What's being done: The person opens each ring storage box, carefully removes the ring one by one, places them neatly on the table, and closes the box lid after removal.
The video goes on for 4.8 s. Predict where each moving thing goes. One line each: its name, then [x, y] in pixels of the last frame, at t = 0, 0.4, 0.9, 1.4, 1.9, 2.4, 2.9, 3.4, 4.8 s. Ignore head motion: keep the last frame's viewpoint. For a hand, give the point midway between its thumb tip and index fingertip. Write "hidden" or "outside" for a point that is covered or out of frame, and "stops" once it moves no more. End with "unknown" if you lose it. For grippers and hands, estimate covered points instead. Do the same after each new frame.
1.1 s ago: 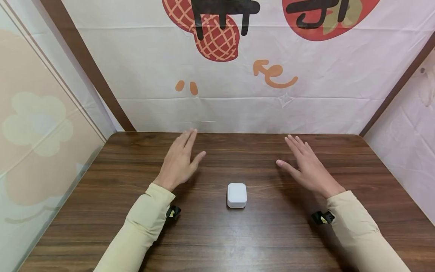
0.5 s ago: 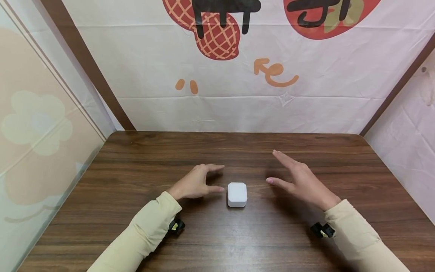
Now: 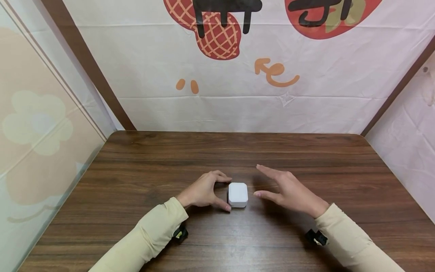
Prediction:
right hand: [247, 179] [237, 189] [232, 194] [232, 192] [231, 193] [233, 186] [236, 181] [243, 188] [230, 197]

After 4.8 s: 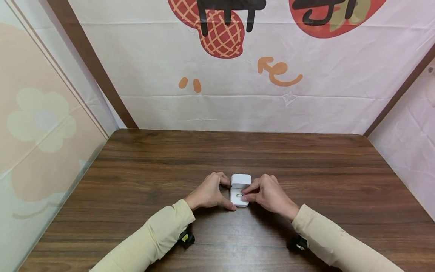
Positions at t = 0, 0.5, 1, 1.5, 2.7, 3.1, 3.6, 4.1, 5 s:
small metal ring: [239, 195] [240, 195] [241, 195] [240, 198] [239, 213] stops
right hand: [232, 196] [233, 196] [234, 196] [234, 200] [233, 214] [232, 213] [233, 213] [233, 212] [243, 187]

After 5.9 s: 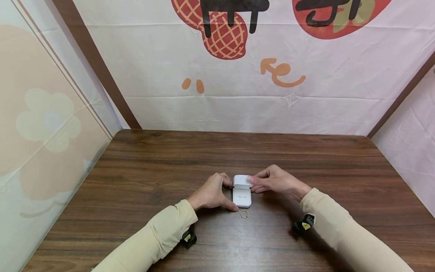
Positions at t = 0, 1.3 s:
right hand: [239, 181] [239, 193]

